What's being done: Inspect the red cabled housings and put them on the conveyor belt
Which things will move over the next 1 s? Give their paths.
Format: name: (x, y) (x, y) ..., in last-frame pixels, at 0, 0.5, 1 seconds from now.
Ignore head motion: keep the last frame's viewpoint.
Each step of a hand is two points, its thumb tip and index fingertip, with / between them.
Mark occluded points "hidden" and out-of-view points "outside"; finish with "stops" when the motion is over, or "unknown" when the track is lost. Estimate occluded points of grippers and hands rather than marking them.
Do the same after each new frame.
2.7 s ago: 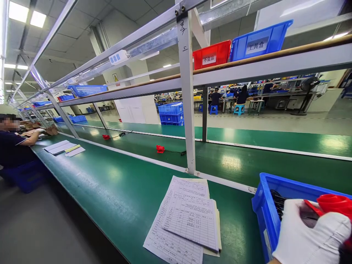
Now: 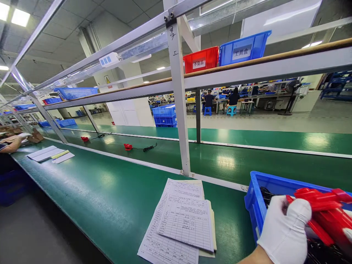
left hand: (307, 201)/(307, 203) (301, 200)/(307, 202) (287, 190)/(327, 198)

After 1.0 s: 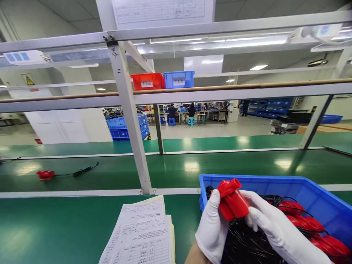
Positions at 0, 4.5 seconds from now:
red housing with black cable: (232, 200) (173, 172)
left hand: (214, 188)/(234, 188) (175, 165)/(177, 166)

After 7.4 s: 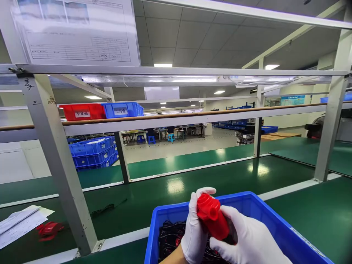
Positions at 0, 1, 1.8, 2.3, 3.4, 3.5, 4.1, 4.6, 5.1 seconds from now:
red housing with black cable: (212, 216) hidden (141, 216) (131, 221) stops
red housing with black cable: hidden hidden hidden hidden (216, 217) (216, 220) (217, 232) (231, 242) (228, 193)
left hand: (192, 193)/(212, 194) (207, 227)/(202, 203) (201, 231)/(194, 240) (205, 241)/(201, 238) (196, 198)/(212, 201) (198, 200)/(213, 203) (192, 203)/(220, 199) outside/(222, 219) outside/(236, 253)
right hand: (213, 236)/(211, 219) (234, 181)/(235, 201) unknown

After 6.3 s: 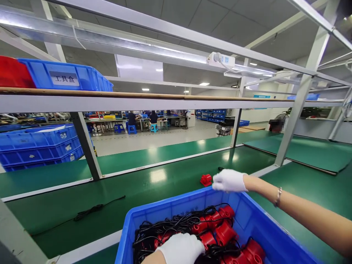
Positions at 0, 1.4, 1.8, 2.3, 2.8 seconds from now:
red housing with black cable: hidden (204, 226) (206, 233) (208, 252) outside
left hand: outside/(203, 255) (209, 227)/(196, 211) (201, 229)/(201, 213) outside/(192, 198) outside/(193, 216)
right hand: (213, 184)/(219, 188) (205, 221)/(202, 215) (207, 242)/(202, 210) outside/(209, 219) outside

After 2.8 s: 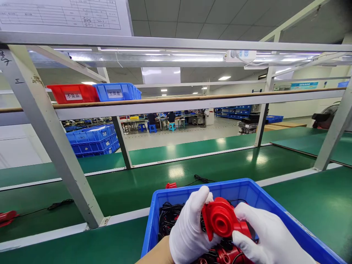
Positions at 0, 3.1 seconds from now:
red housing with black cable: (223, 219) (215, 178)
left hand: (224, 233)/(204, 190) (213, 263)/(206, 238)

